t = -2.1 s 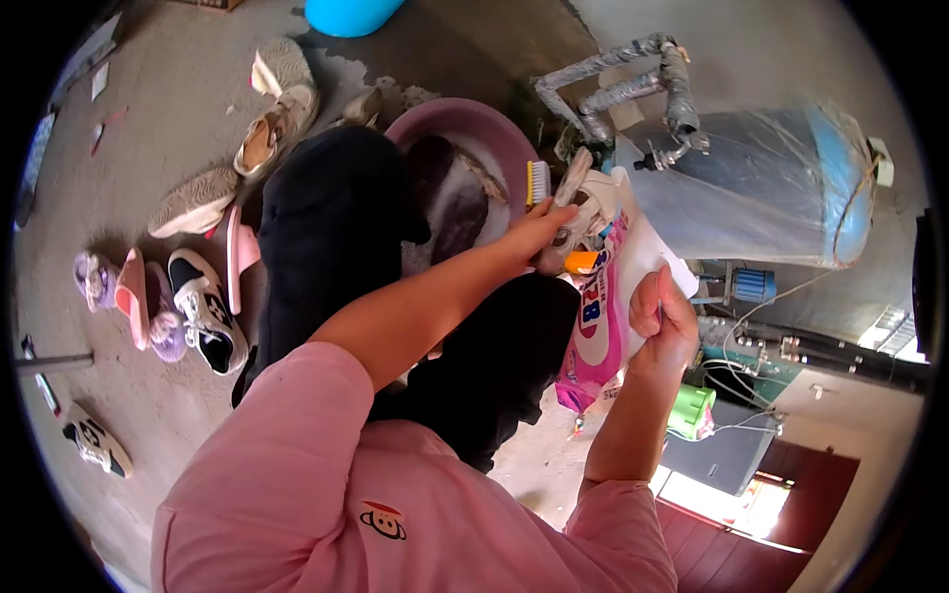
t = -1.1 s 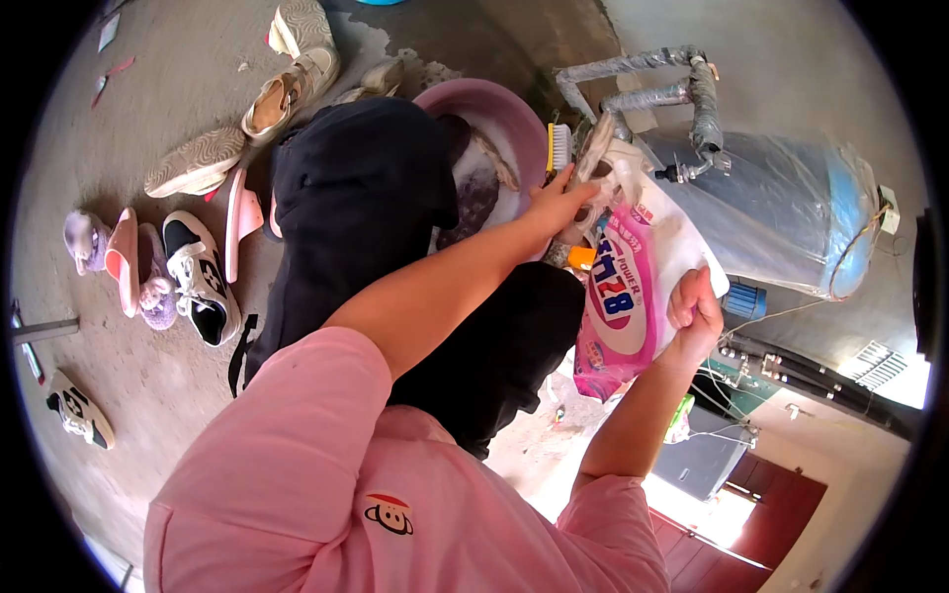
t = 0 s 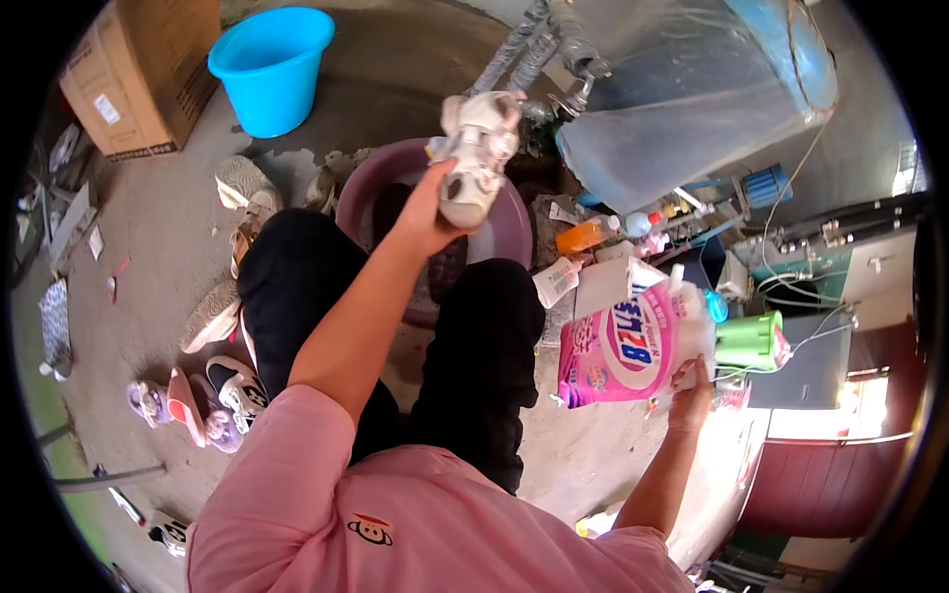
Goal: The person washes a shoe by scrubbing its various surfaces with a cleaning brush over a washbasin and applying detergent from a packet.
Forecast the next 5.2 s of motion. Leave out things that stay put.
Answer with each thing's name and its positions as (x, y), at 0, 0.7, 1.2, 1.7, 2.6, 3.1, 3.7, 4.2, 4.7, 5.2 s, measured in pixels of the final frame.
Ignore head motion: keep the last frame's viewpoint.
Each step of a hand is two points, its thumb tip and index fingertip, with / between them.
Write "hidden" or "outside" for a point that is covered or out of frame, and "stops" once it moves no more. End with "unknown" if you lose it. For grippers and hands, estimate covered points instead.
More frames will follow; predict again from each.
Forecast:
white and pink child's sandal: (477, 156) (462, 182) (476, 173) (486, 142) (455, 123) (471, 142) (457, 116) (458, 114) (480, 133) (481, 140)
yellow scrub brush: (436, 150) (457, 250) (476, 255) (484, 228) (546, 144) (487, 146) (449, 176) (445, 176) (462, 151) (471, 150)
pink detergent pouch: (630, 347) (584, 387) (578, 370) hidden hidden hidden hidden hidden hidden hidden
left hand: (453, 160)/(480, 168) (434, 183)/(463, 193) (438, 172)/(483, 188) (443, 136)/(494, 155) (425, 126)/(458, 137) (463, 162)/(446, 141) (435, 119)/(437, 120) (418, 112)/(440, 127) (440, 133)/(459, 150) (436, 140)/(456, 157)
right hand: (700, 357)/(690, 363) (620, 403)/(613, 405) (586, 379)/(578, 386) (515, 179)/(489, 173) (557, 167)/(531, 171) (500, 178)/(504, 145) (463, 205)/(462, 182) (455, 213)/(459, 179) (470, 188)/(475, 159) (478, 186)/(484, 156)

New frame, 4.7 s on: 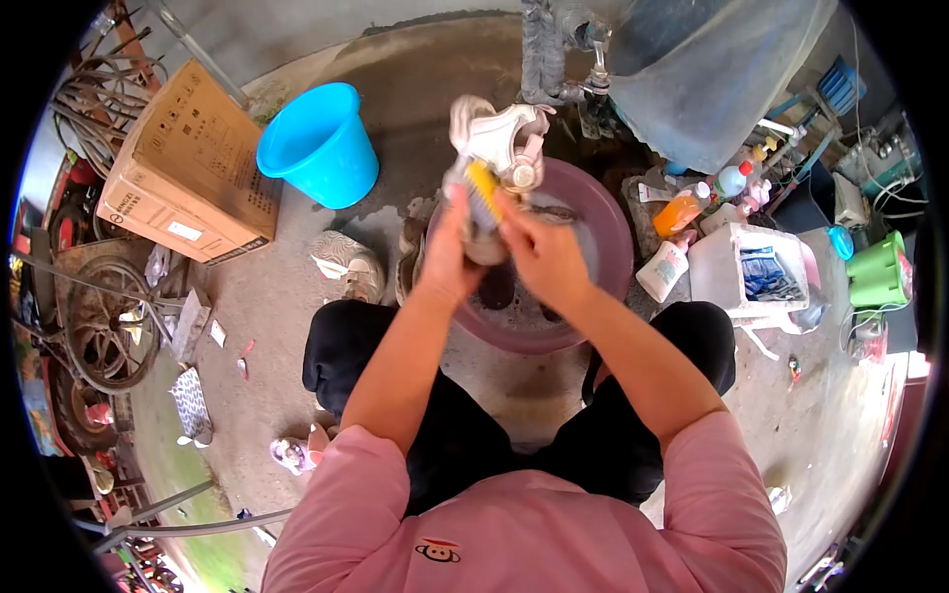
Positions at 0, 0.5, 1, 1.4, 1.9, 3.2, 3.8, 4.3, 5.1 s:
white and pink child's sandal: (497, 163) (504, 169) (512, 207) (497, 184) (516, 200) (523, 204) (536, 214) (513, 177) (474, 165)
yellow scrub brush: (482, 193) (491, 188) (517, 165) (506, 165) (506, 172) (521, 163) (555, 129) (487, 206) (475, 189)
left hand: (451, 185)/(488, 187) (452, 191)/(490, 193) (488, 205)/(503, 200) (494, 208)/(479, 189) (511, 253)/(483, 190) (512, 262)/(498, 196) (521, 269)/(508, 202) (495, 255)/(472, 182) (443, 201)/(475, 196)
right hand: (504, 228)/(499, 195) (513, 221)/(508, 188) (533, 203)/(528, 172) (526, 208)/(520, 174) (529, 212)/(523, 175) (546, 202)/(541, 167) (565, 158)/(567, 131) (514, 252)/(508, 215) (497, 229)/(492, 194)

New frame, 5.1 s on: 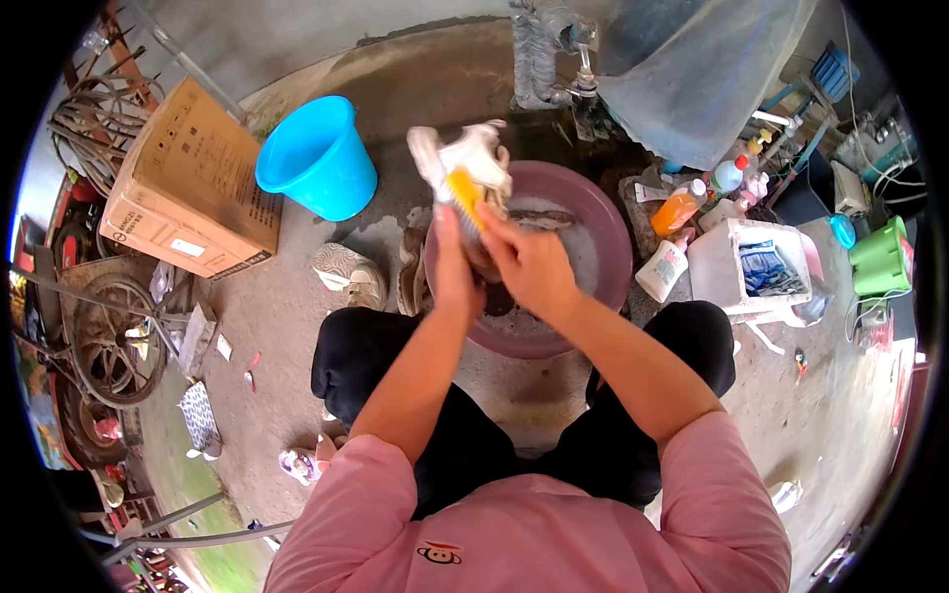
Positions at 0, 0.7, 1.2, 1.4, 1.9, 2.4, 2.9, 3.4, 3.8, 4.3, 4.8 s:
white and pink child's sandal: (464, 175) (424, 163) (427, 164) (449, 172) (430, 176) (396, 177) (439, 176) (443, 165) (460, 170) (483, 184) (473, 189)
yellow scrub brush: (464, 200) (453, 236) (443, 219) (444, 222) (441, 239) (459, 232) (457, 215) (465, 227) (473, 236) (492, 220) (486, 215)
left hand: (435, 212)/(467, 205) (389, 189)/(444, 170) (399, 188)/(442, 174) (419, 198)/(451, 182) (417, 205)/(445, 190) (368, 197)/(407, 172) (421, 204)/(450, 189) (429, 201)/(442, 182) (448, 208)/(434, 173) (467, 221)/(463, 196) (466, 227)/(464, 203)
right hand: (488, 239)/(481, 204) (482, 273)/(471, 240) (473, 262)/(460, 228) (478, 258)/(463, 224) (483, 270)/(461, 243) (493, 271)/(473, 240) (485, 249)/(478, 217) (491, 255)/(484, 228) (499, 260)/(493, 233) (507, 246)/(502, 220) (503, 243)/(494, 210)

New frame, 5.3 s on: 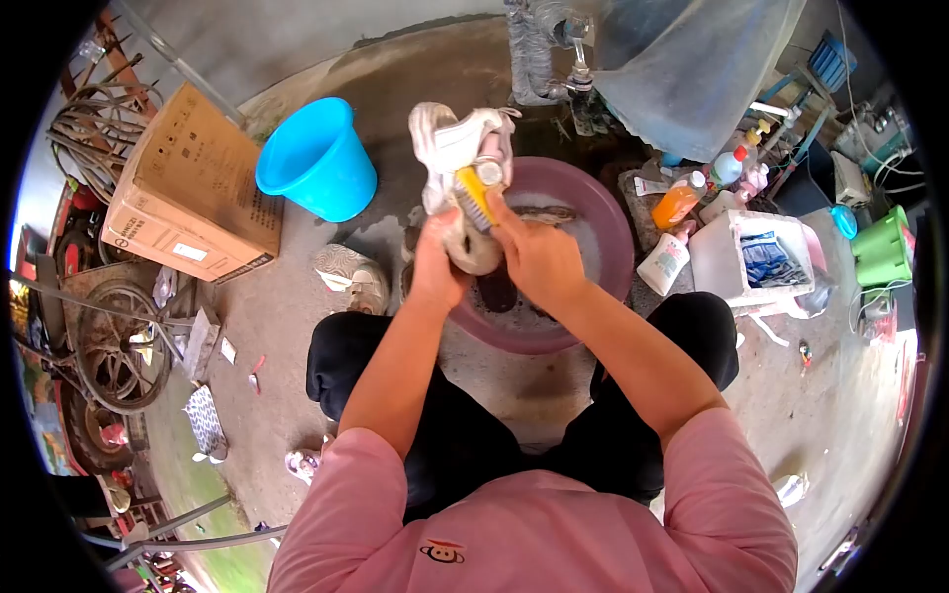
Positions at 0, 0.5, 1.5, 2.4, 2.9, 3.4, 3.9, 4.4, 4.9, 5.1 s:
white and pink child's sandal: (463, 175) (470, 191) (431, 172) (462, 156) (505, 208) (509, 217) (505, 213) (447, 187) (457, 196) (461, 220)
yellow scrub brush: (474, 199) (478, 193) (483, 226) (577, 145) (557, 141) (562, 139) (551, 137) (509, 144) (474, 201) (523, 156)
left hand: (445, 209)/(469, 198) (459, 217)/(483, 205) (412, 198)/(442, 177) (452, 198)/(374, 184) (429, 205)/(441, 208) (479, 205)/(486, 217) (472, 202)/(495, 203) (433, 184)/(446, 176) (459, 189)/(475, 182) (474, 204)/(494, 197)
right hand: (497, 236)/(492, 198) (499, 229)/(491, 200) (507, 253)/(502, 221) (544, 186)/(557, 191) (539, 198)/(569, 185) (546, 195)/(569, 171) (544, 187)/(563, 169) (530, 202)/(528, 167) (486, 235)/(479, 196) (531, 184)/(533, 152)

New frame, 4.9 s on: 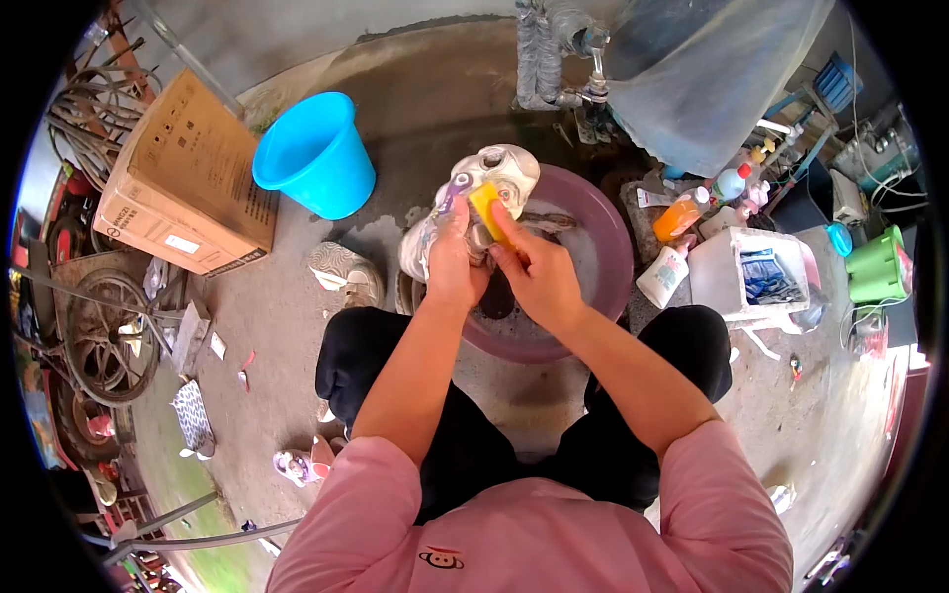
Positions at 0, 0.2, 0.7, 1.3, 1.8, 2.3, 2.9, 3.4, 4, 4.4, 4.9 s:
white and pink child's sandal: (469, 205) (471, 229) (470, 203) (476, 204) (471, 196) (467, 201) (452, 222) (465, 233) (458, 256) (462, 261) (454, 250)
yellow scrub brush: (488, 212) (538, 166) (494, 220) (512, 185) (498, 184) (531, 162) (526, 158) (541, 158) (516, 227) stops
left hand: (472, 198)/(487, 191) (487, 213)/(505, 206) (464, 205)/(487, 197) (473, 206)/(496, 194) (451, 204)/(478, 192) (468, 211)/(488, 192) (508, 241)/(497, 215) (523, 248)/(519, 210) (499, 285)/(499, 251) (507, 295)/(505, 262) (495, 278)/(495, 259)
right hand: (498, 247)/(494, 207) (543, 196)/(547, 163) (510, 254)/(509, 212) (523, 223)/(526, 184) (516, 225)/(510, 184) (532, 209)/(536, 166) (536, 207)/(537, 160) (555, 195)/(557, 157) (551, 258)/(529, 224) (559, 253)/(541, 217) (550, 248)/(539, 212)

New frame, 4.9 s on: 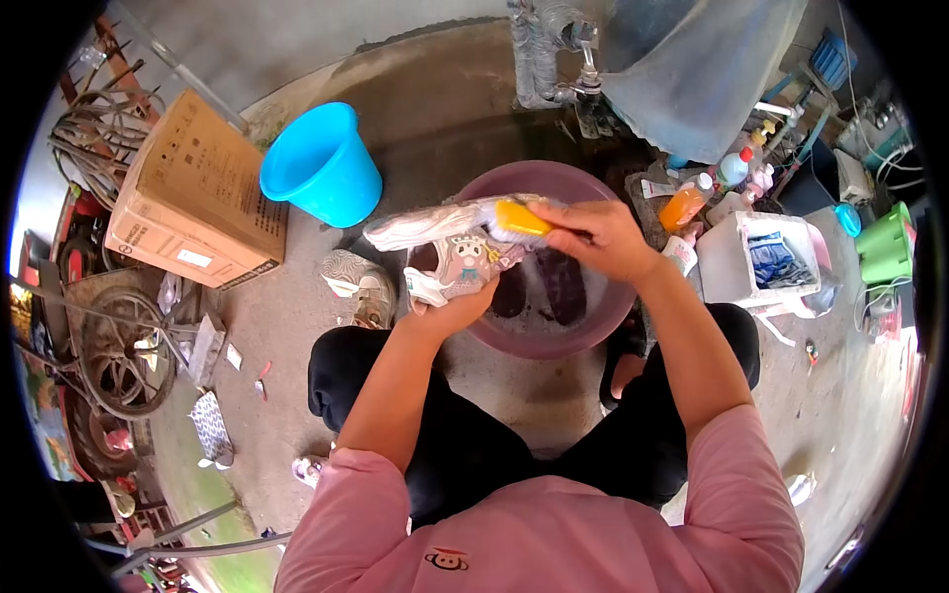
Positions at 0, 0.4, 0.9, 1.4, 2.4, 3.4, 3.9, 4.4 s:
white and pink child's sandal: (457, 248) (450, 249) (441, 245) (445, 237) (438, 231) (423, 214) (444, 214) (433, 220)
yellow scrub brush: (520, 219) (507, 227) (444, 258) (424, 266) (439, 242) (500, 210) (447, 253) (515, 193)
left hand: (498, 273)/(497, 254) (492, 273)/(494, 244) (493, 266)/(495, 228) (493, 272)/(499, 243) (488, 263)/(492, 236) (482, 237)/(467, 192) (487, 249)/(480, 212) (490, 240)/(480, 208)
right hand: (550, 239)/(536, 205) (532, 252)/(515, 215) (484, 273)/(460, 238) (465, 285)/(438, 251) (476, 264)/(457, 228) (521, 237)/(514, 201) (486, 273)/(466, 239) (527, 231)/(524, 190)

